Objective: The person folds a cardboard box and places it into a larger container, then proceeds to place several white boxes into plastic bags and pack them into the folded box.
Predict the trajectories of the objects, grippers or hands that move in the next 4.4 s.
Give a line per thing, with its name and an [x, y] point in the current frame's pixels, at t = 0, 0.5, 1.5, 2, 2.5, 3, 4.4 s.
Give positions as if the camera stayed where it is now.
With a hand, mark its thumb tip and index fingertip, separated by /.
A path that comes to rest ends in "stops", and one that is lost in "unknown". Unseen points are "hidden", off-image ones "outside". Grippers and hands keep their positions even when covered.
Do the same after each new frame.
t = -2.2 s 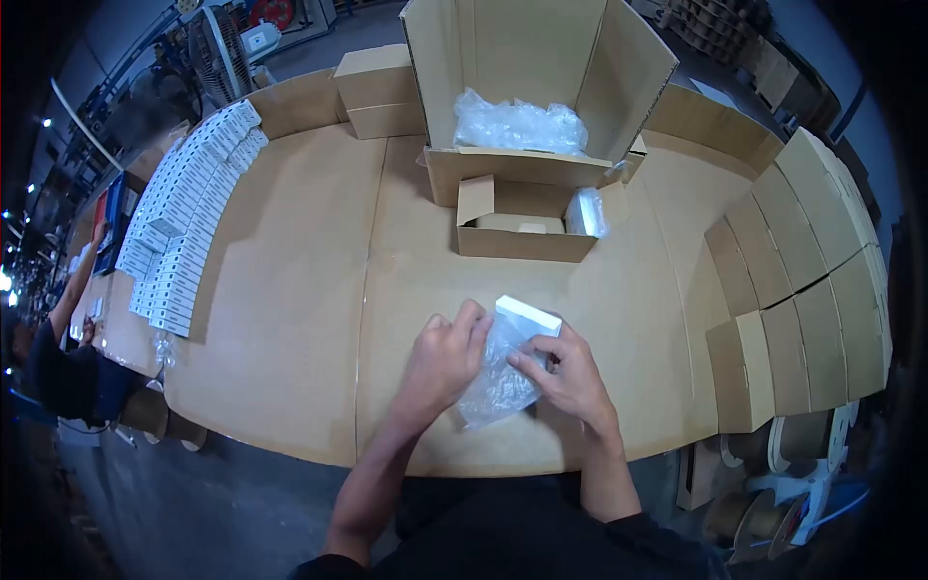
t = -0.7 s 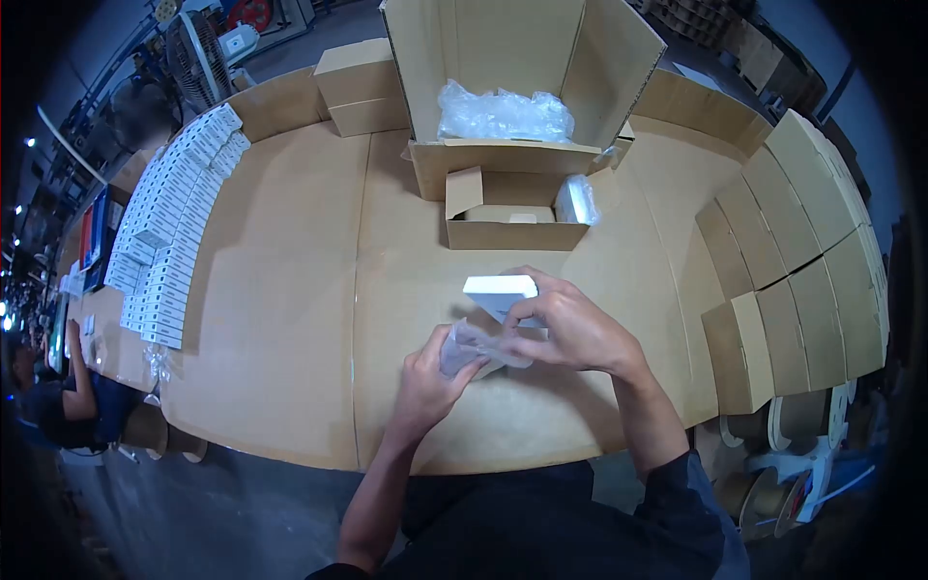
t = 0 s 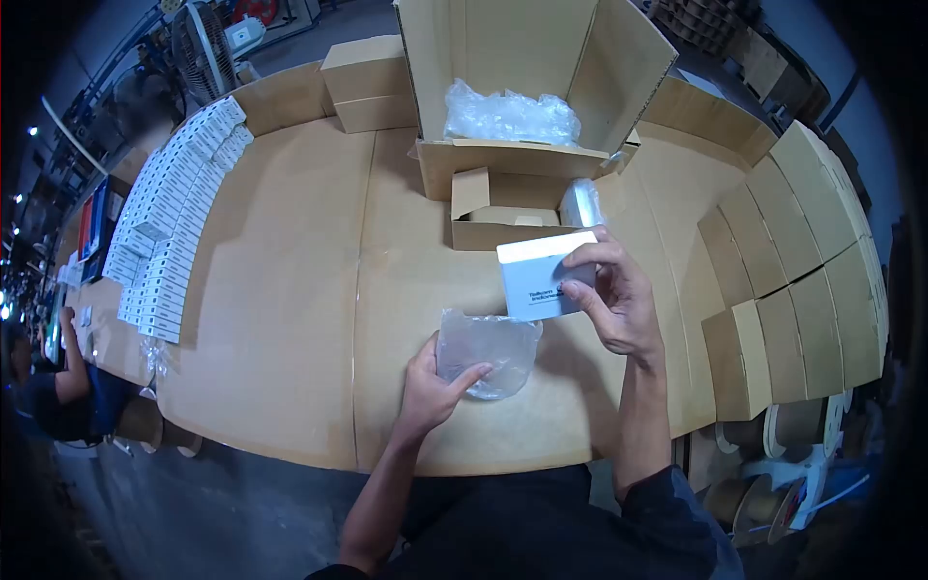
white square box with logo: [548, 275] [511, 289] [464, 306] [476, 324] [483, 326] [478, 321] [557, 225]
clear plastic bag: [489, 352] [492, 352] [472, 353] [472, 316] [470, 318] [474, 318] [552, 219]
left hand: [486, 364]/[471, 335] [491, 363]/[475, 336] [427, 325]/[443, 304] [424, 320]/[435, 284] [458, 321]/[458, 293] [443, 310]/[462, 310] [477, 290]/[466, 225]
right hand: [565, 291]/[567, 264] [542, 299]/[527, 290] [508, 322]/[508, 309] [521, 309]/[519, 298] [490, 335]/[490, 307] [501, 340]/[496, 324] [583, 254]/[590, 243]

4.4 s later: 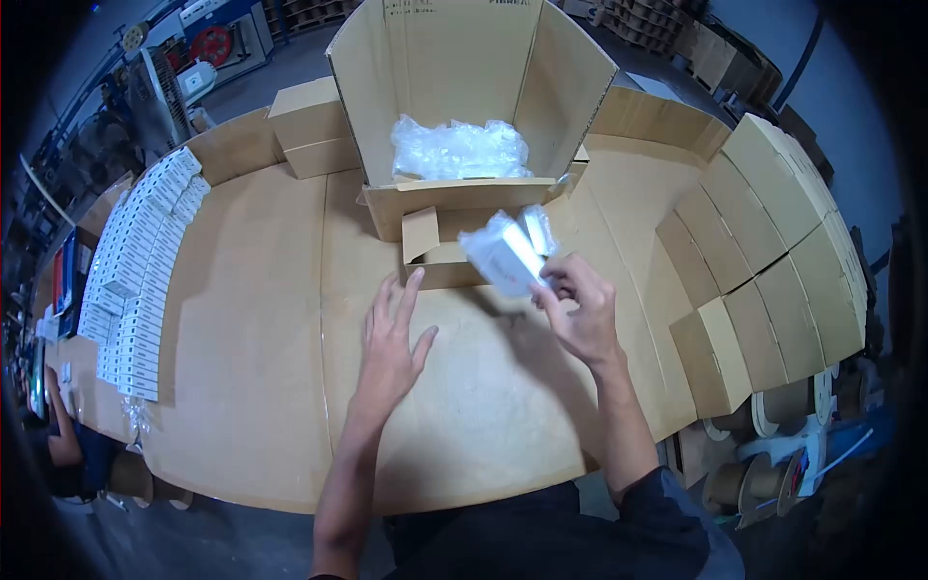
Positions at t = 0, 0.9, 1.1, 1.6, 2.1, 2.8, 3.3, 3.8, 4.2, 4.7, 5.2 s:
white square box with logo: [508, 260] [518, 232] stops
clear plastic bag: [502, 254] [518, 228] stops
white square box with logo: hidden hidden hidden hidden hidden [111, 286] [118, 292] [321, 237] [518, 103] [526, 99] [489, 114]
clear plastic bag: hidden hidden hidden hidden hidden hidden hidden hidden [458, 139] [450, 115] [451, 121]
left hand: [436, 331]/[416, 270] [418, 322]/[421, 265] [414, 321]/[418, 265] [285, 344]/[277, 327] [132, 321]/[114, 297] [112, 298]/[106, 278] [121, 315]/[111, 300] [316, 293]/[306, 271] [441, 144]/[449, 133] [439, 92]/[435, 96] [423, 79]/[434, 87]
right hand: [535, 286]/[541, 274] [524, 244]/[529, 243] [526, 249]/[528, 238] [318, 278]/[302, 257] [172, 289]/[150, 274] [136, 269]/[117, 263] [135, 277]/[117, 246] [329, 239]/[320, 229] [519, 118]/[509, 113] [520, 120]/[515, 106] [464, 137]/[462, 130]

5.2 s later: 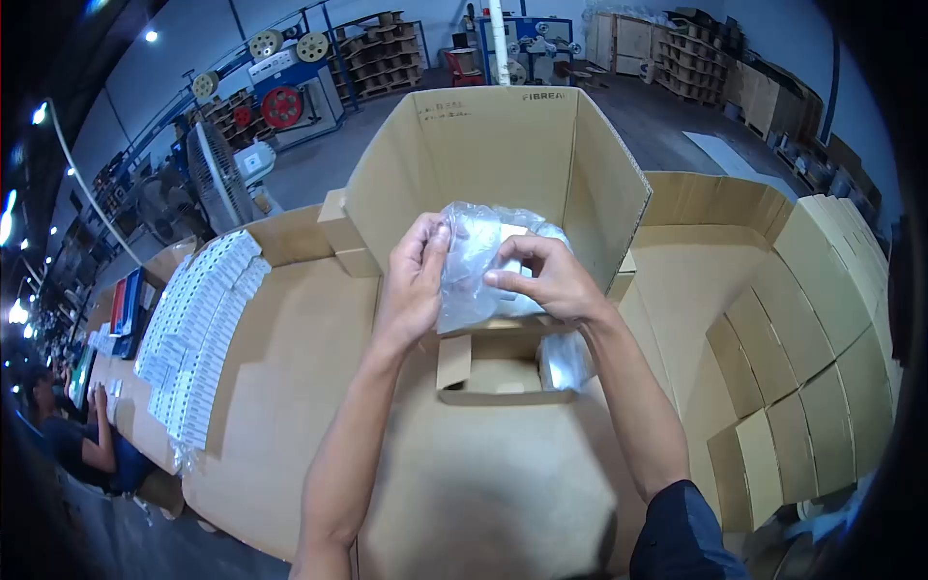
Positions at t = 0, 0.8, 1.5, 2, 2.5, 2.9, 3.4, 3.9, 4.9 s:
white square box with logo: [513, 255] [480, 476] [513, 486] [482, 459] [478, 453] [483, 465] [457, 482] [393, 485] [439, 464]
clear plastic bag: [473, 268] [452, 512] [457, 488] [442, 493] [446, 503] [449, 504] [440, 500] [439, 506] [434, 500]
left hand: [439, 227]/[454, 232] [440, 494]/[434, 488] [424, 487]/[418, 464] [453, 511]/[427, 475] [461, 515]/[434, 482] [456, 517]/[427, 480] [450, 515]/[417, 478] [445, 515]/[416, 468] [396, 479]/[410, 456]
right hand: [485, 286]/[488, 270] [468, 515]/[480, 504] [498, 507]/[497, 503] [486, 484]/[479, 490] [485, 480]/[481, 473] [504, 481]/[518, 450] [480, 485]/[457, 482] [427, 487]/[401, 478] [469, 470]/[471, 460]

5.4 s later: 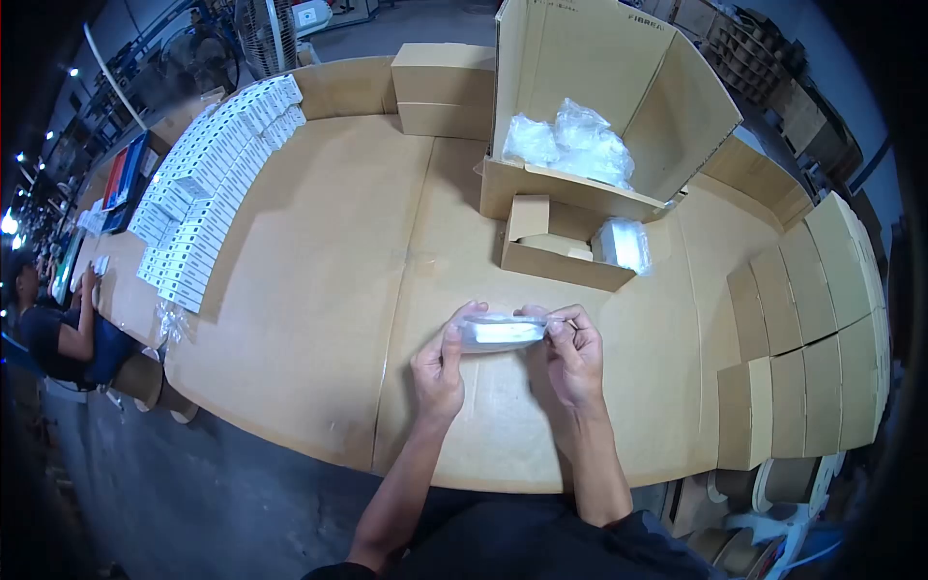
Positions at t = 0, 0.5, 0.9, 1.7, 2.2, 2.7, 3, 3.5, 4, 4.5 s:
white square box with logo: [502, 333] [511, 333] [508, 345] [526, 337] [536, 350] [600, 281] [621, 231] [614, 236] [606, 238] [608, 244]
clear plastic bag: [500, 331] [503, 324] [500, 340] [515, 332] [527, 352] [595, 272] [620, 223] [615, 231] [607, 234] [608, 243]
left hand: [453, 321]/[469, 304] [467, 323]/[469, 297] [482, 332]/[493, 329] [492, 326]/[480, 299] [519, 359]/[522, 342] [539, 308]/[543, 259] [526, 285]/[532, 242] [525, 281]/[516, 234] [505, 289]/[519, 240] [364, 265]/[363, 254]
right hand: [552, 323]/[545, 319] [516, 344]/[531, 306] [535, 341]/[533, 331] [539, 351]/[541, 330] [552, 360]/[559, 330] [627, 311]/[635, 302] [635, 267]/[643, 261] [616, 249]/[622, 244] [612, 262]/[615, 249] [398, 233]/[383, 206]

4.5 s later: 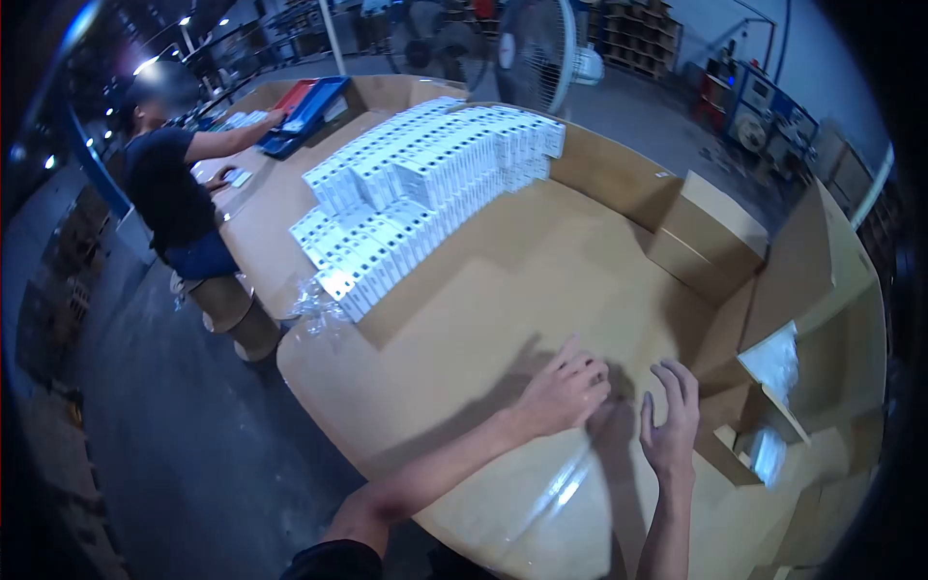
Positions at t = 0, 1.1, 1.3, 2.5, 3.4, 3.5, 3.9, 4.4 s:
white square box with logo: hidden [416, 185] [419, 190] [837, 372] [826, 434] [801, 452] [741, 522] [729, 517]
clear plastic bag: hidden hidden hidden [778, 325] [802, 428] [777, 461] [701, 527] [695, 522]
left hand: [596, 400]/[600, 390] [401, 192]/[412, 173] [406, 200]/[411, 180] [774, 317]/[763, 303] [799, 421]/[796, 417] [770, 451]/[767, 453] [707, 496]/[698, 500] [671, 476]/[669, 469]
right hand: [652, 398]/[658, 371] [453, 192]/[437, 165] [464, 192]/[454, 154] [837, 375]/[827, 358] [813, 442]/[812, 419] [783, 468]/[773, 469] [702, 554]/[716, 529] [716, 531]/[699, 532]

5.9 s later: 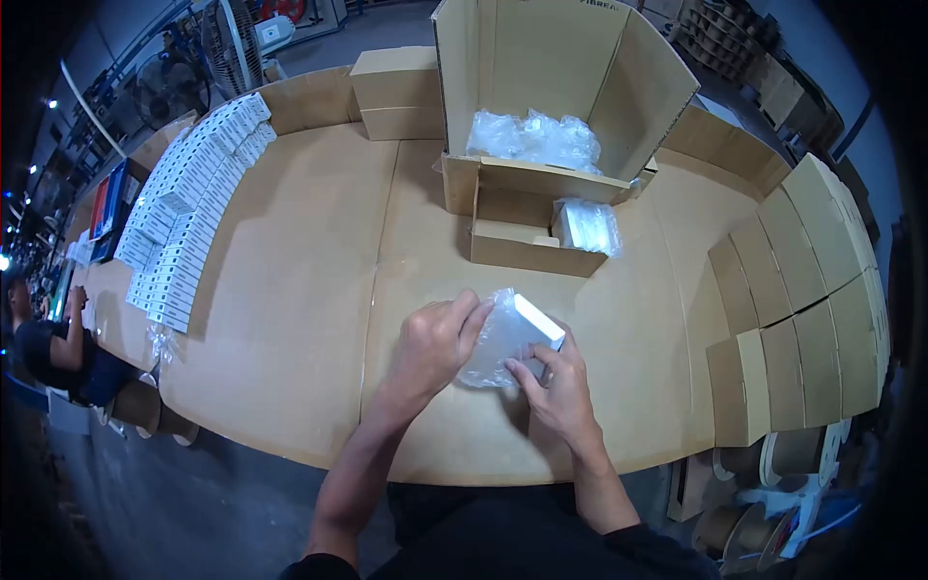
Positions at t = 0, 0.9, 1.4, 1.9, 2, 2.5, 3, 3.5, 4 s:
white square box with logo: [528, 331] [582, 281] [503, 277] [503, 315] [499, 315] [474, 310] [483, 328] [487, 337] [482, 330]
clear plastic bag: [494, 345] [485, 346] [488, 353] [484, 363] [483, 363] [479, 361] [483, 322] stops
left hand: [487, 310]/[465, 322] [489, 375]/[461, 334] [490, 377]/[464, 335] [494, 375]/[475, 344] [493, 368]/[480, 343] [434, 329]/[456, 315] [435, 327]/[442, 296] [463, 330]/[470, 309] [442, 315]/[461, 316]
right hand: [511, 363]/[520, 354] [612, 288]/[623, 265] [538, 284]/[564, 277] [522, 294]/[538, 284] [513, 291]/[528, 281] [517, 336]/[516, 326] [529, 321]/[527, 311] [506, 329]/[502, 312] [528, 336]/[517, 320]

